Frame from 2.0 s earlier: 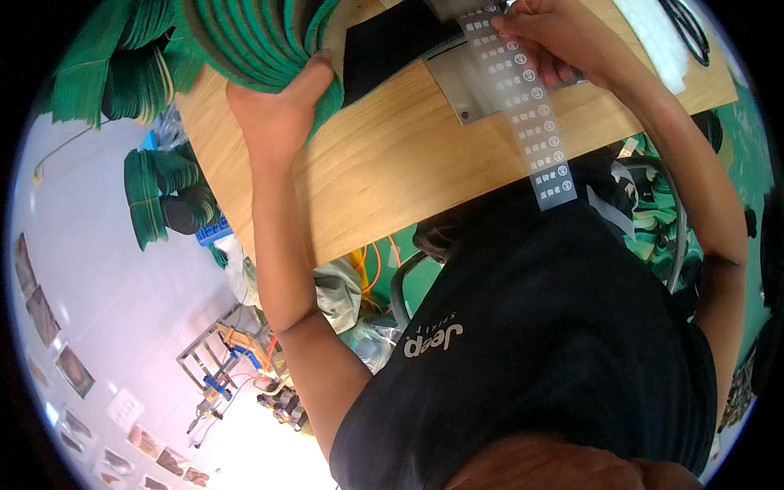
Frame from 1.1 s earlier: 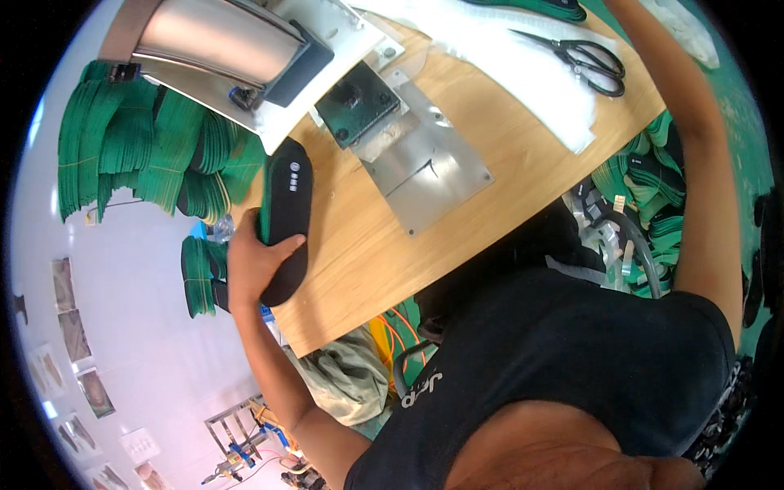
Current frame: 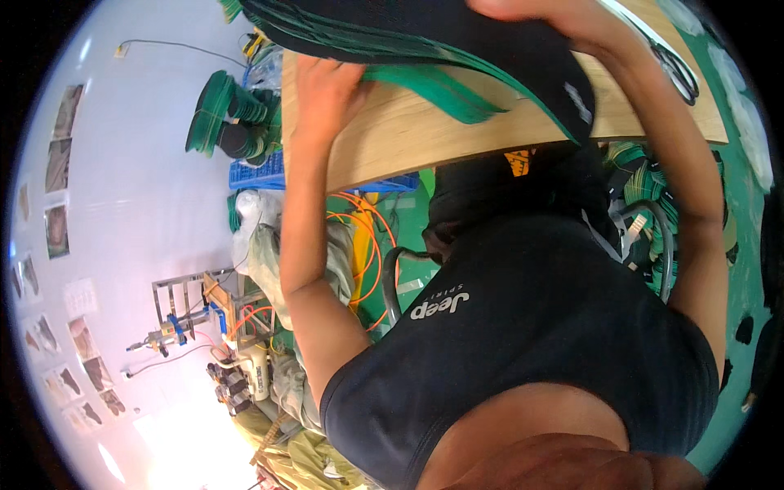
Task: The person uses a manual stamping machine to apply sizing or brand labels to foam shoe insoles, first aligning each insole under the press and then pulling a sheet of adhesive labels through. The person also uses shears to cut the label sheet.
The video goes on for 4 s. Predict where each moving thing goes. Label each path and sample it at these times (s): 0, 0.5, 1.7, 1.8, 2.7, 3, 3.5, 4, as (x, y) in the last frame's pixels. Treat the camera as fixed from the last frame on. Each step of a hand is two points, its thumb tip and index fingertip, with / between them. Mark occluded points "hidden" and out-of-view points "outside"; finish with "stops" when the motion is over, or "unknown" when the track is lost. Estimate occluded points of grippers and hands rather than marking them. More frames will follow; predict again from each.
stack of black and green insoles with white logo: (416, 86) hidden (398, 51) (396, 47) (472, 187) (610, 71) (686, 63) (685, 104)
stack of black and green insoles with white logo: (429, 39) (324, 83) (406, 96) (404, 93) (499, 249) (599, 116) (664, 94) (697, 115)
yellow rubber band: hidden (325, 13) (362, 48) (359, 44) (419, 34) (580, 28) (677, 110) (702, 105)
left hand: (365, 79)/(369, 44) (286, 136)/(248, 107) (376, 134)/(317, 81) (350, 126)/(308, 84) (347, 17)/(353, 2) (546, 52)/(550, 39) (634, 148)/(634, 138) (658, 127)/(637, 24)
right hand: (485, 12)/outside (341, 84)/(311, 26) (388, 107)/(349, 62) (390, 106)/(345, 63) (537, 200)/(500, 91) (627, 136)/(642, 36) unknown

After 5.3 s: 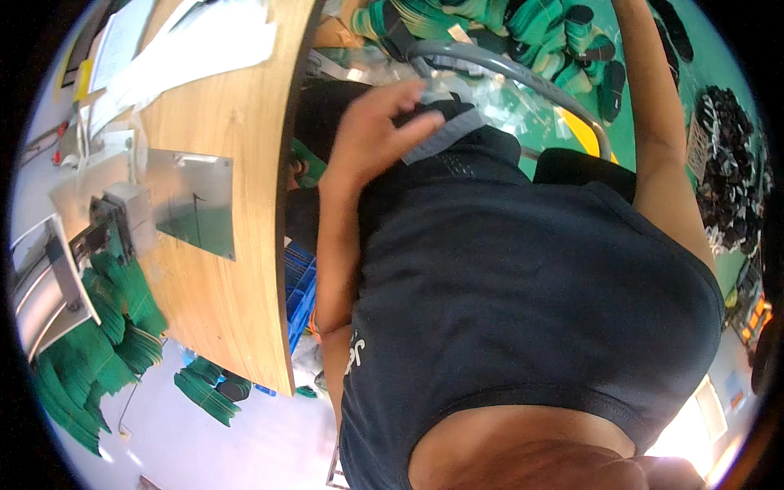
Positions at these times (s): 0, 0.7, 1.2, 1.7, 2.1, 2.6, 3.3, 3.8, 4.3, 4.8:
stack of plain black and green insoles: (206, 391) (206, 391) (206, 391) (206, 379) (200, 382) (204, 370) (204, 340) (195, 384) (235, 329) (225, 316)
banded stack of tan and green insoles: (200, 401) (200, 401) (200, 401) (199, 388) hidden hidden (208, 356) (214, 422) (243, 369) (252, 353)
left hand: (428, 114)/(419, 88) (462, 26)/(393, 9) (189, 395)/(184, 390) (224, 415)/(242, 405) (212, 411)/(226, 413) (208, 397)/(211, 407) (214, 336)/(202, 351) (217, 398)/(207, 406) (231, 358)/(215, 360) (233, 355)/(214, 364)

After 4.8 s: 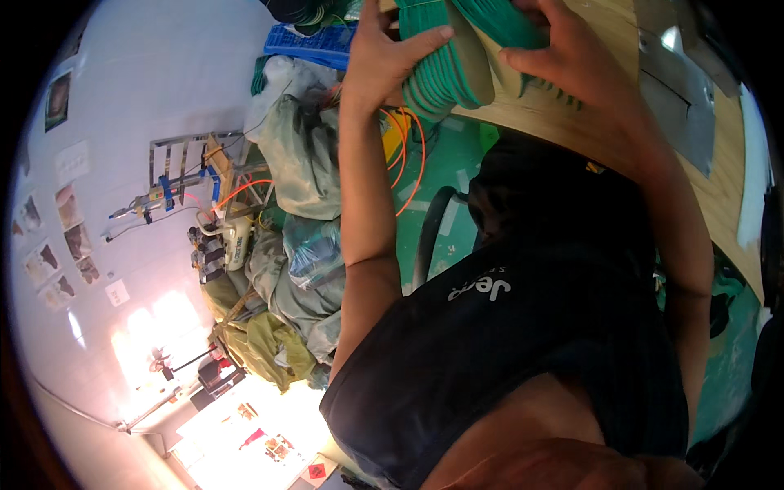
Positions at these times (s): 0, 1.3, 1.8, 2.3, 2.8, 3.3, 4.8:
stack of plain black and green insoles: (512, 31) (704, 146) (655, 94) (668, 112) (667, 108) (644, 95) (660, 85)
banded stack of tan and green insoles: (443, 55) outside stops
left hand: (451, 28)/outside (610, 96)/(665, 78) (572, 94)/outside (568, 85)/(574, 22) (558, 87)/(568, 23) (565, 89)/(566, 13) (562, 81)/(575, 12)
right hand: (512, 57)/outside (688, 166)/(688, 105) (666, 159)/(672, 75) (690, 177)/(706, 112) (676, 164)/(701, 103) (679, 169)/(701, 119) (701, 169)/(716, 114)

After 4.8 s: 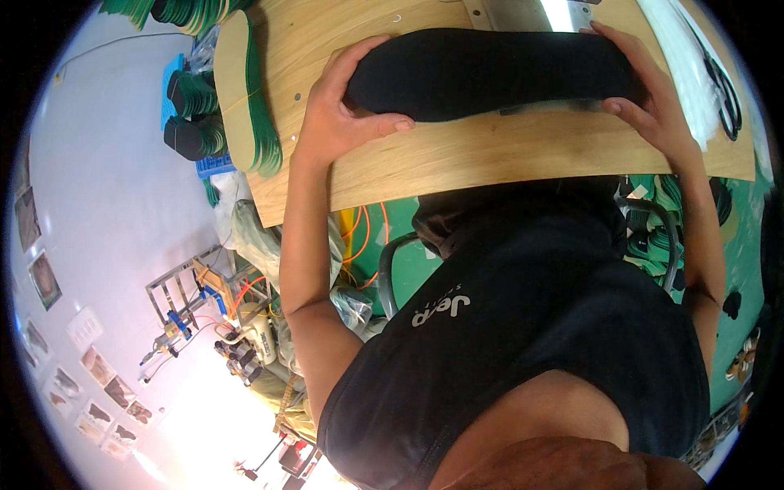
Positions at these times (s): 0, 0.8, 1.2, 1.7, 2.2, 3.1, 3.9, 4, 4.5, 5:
stack of plain black and green insoles: (490, 71) (503, 60) (467, 22) (462, 24) (494, 24) stops
translucent strip of white labels: hidden hidden hidden hidden hidden outside (638, 134) (625, 129) (636, 124) (637, 137)
black shears: (719, 86) (719, 86) (719, 86) (719, 86) (719, 86) (719, 86) (732, 120) (735, 136) (698, 200) (690, 195)
left hand: (410, 123)/(385, 41) (403, 108)/(343, 7) (382, 75)/outside (382, 75)/outside (311, 86)/(260, 36) (654, 70)/(647, 41) (658, 102)/(656, 107) (645, 91)/(642, 98) (653, 74)/(651, 79) (660, 102)/(654, 105)
right hand: (606, 108)/(596, 29) (609, 88)/(601, 27) (572, 33)/outside (570, 38)/outside (599, 27)/outside unknown

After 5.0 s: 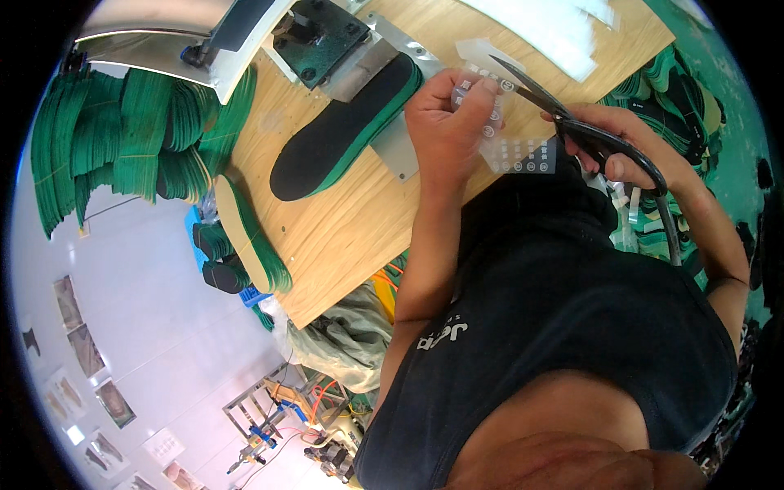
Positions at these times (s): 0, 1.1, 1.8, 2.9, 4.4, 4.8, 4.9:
translucent strip of white labels: (492, 126) (523, 133) (520, 200) (408, 207) hidden hidden hidden
black shears: (578, 126) (592, 143) hidden outside stops
left hand: (488, 81)/(490, 87) (512, 93)/(519, 107) (515, 197)/(521, 186) (332, 211)/(347, 206) unknown
right hand: (613, 177)/(558, 128) (605, 195)/(567, 132) (547, 5)/outside (598, 94)/(568, 45) (544, 31)/(512, 7) (520, 64)/(494, 45) (521, 54)/(493, 35)

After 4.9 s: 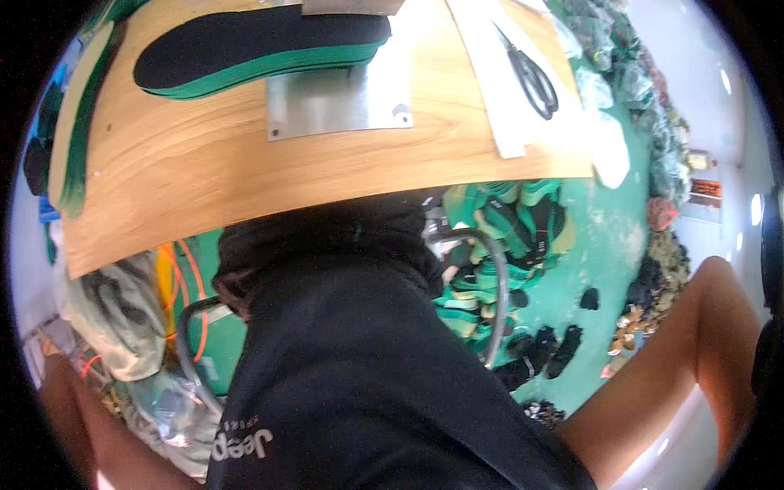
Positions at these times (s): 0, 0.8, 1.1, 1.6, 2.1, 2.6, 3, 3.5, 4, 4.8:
translucent strip of white labels: hidden (218, 69) (269, 87) (296, 142) (303, 131) (341, 120) (342, 113) stops
right hand: (518, 100)/(501, 71) (608, 16)/outside (271, 103)/(280, 110) (296, 127)/(304, 144) (310, 120)/(319, 149) (362, 79)/(343, 103) (362, 59)/(346, 79) stops

